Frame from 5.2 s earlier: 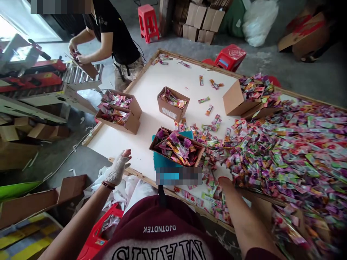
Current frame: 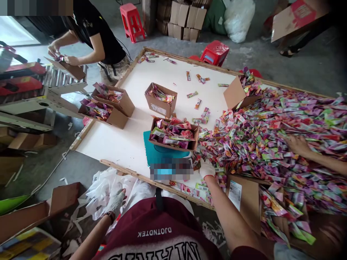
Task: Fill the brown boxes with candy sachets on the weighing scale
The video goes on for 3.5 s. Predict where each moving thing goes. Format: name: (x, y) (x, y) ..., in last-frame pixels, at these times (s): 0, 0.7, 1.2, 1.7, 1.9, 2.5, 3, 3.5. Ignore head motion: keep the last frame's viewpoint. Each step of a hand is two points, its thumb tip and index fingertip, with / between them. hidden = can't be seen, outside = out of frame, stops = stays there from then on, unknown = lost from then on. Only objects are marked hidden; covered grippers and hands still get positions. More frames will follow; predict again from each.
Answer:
brown cardboard box of sachets: (173, 136) (176, 135) (162, 139) (99, 138) (98, 129) (96, 123) stops
brown cardboard box of sachets: hidden hidden (273, 209) (188, 141) (158, 137) (158, 137) (161, 137) (164, 139)
handful of candy sachets: hidden hidden hidden hidden hidden hidden (156, 128) (210, 141)
left hand: (126, 189)/(127, 189) (175, 150)/(174, 138) (160, 149)/(165, 147) (100, 147)/(105, 144) (99, 139)/(102, 139) (101, 138)/(98, 131) (144, 133)/(144, 122) (123, 137)/(131, 132)
right hand: (198, 159)/(200, 155) (199, 141)/(199, 133) (283, 186)/(296, 170) (188, 156)/(185, 157) (164, 149)/(163, 150) (192, 149)/(200, 141) (149, 140)/(146, 134) (207, 142)/(206, 139)

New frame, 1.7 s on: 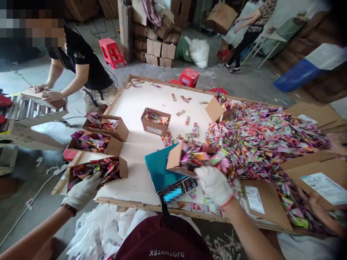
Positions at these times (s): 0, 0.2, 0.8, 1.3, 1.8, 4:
brown cardboard box of sachets: (97, 173) (94, 163) (95, 157) stops
brown cardboard box of sachets: (196, 160) (167, 161) (169, 162) (168, 160) (171, 161) (171, 161)
handful of candy sachets: hidden hidden hidden (164, 153) (217, 158) hidden
left hand: (100, 184)/(105, 178) (96, 175)/(98, 173) (102, 173)/(97, 166) (156, 161)/(151, 148) (134, 168)/(137, 160) (189, 207)/(187, 205)
right hand: (200, 175)/(196, 176) (175, 172)/(173, 173) (206, 169)/(209, 159) (159, 166)/(154, 160) (216, 160)/(213, 156) (211, 193)/(208, 194)

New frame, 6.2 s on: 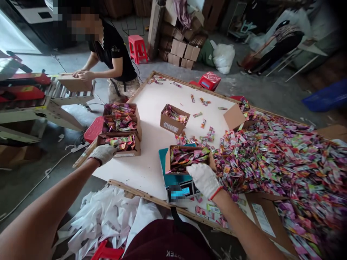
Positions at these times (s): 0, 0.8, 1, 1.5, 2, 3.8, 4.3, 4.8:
brown cardboard box of sachets: (118, 144) (122, 133) stops
brown cardboard box of sachets: (189, 160) (190, 162) (190, 162) (190, 162) (190, 162) (117, 153) (120, 140) (123, 129)
brown box with labelled flap: (274, 222) (274, 222) (274, 222) (274, 222) hidden (237, 174) (190, 158) (190, 158)
bunch of pink candy sachets: hidden hidden hidden (239, 182) (200, 164) hidden hidden hidden
left hand: (116, 151)/(116, 150) (132, 197)/(132, 192) (141, 222)/(143, 219) (145, 212)/(145, 207) (145, 219)/(145, 215) (106, 151)/(100, 152) unknown
right hand: (193, 172)/(188, 172) (230, 179)/(228, 175) (218, 191)/(221, 184) (234, 183)/(232, 182) (207, 159)/(204, 153) (238, 185)/(232, 185) (212, 173)/(206, 171) (220, 166)/(216, 158)

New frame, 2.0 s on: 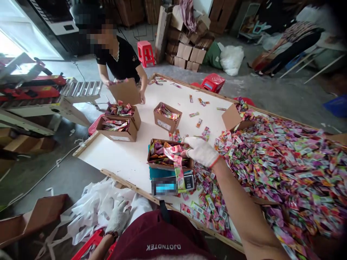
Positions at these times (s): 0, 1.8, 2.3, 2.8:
brown cardboard box of sachets: (169, 155) (109, 144) (113, 133) (117, 123)
brown box with labelled flap: hidden (213, 169) (170, 151) (170, 151)
left hand: (129, 207)/(130, 204) (99, 141)/(95, 142) unknown
right hand: (183, 151)/(182, 146) (213, 180)/(209, 180) (185, 165)/(181, 163) (193, 158)/(192, 151)

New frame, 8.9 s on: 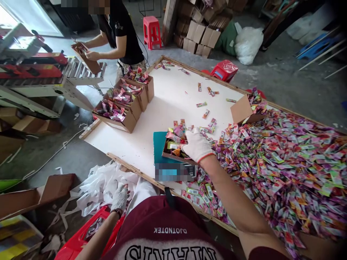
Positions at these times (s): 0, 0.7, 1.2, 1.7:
left hand: (128, 185)/(128, 185) (131, 180)/(133, 180) (129, 183)/(130, 182) (134, 174)/(135, 174)
right hand: (180, 144)/(186, 136) (248, 170)/(248, 171) (180, 140)/(182, 141) unknown

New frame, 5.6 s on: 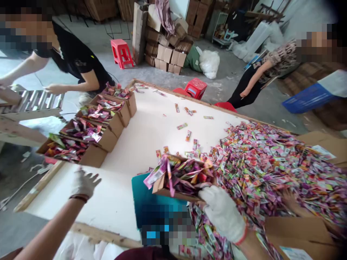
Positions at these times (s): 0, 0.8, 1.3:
brown box with raised flap: (183, 179) (168, 222) (168, 222)
right hand: (204, 198)/(199, 198) (203, 230)/(197, 214) (180, 210)/(175, 207)

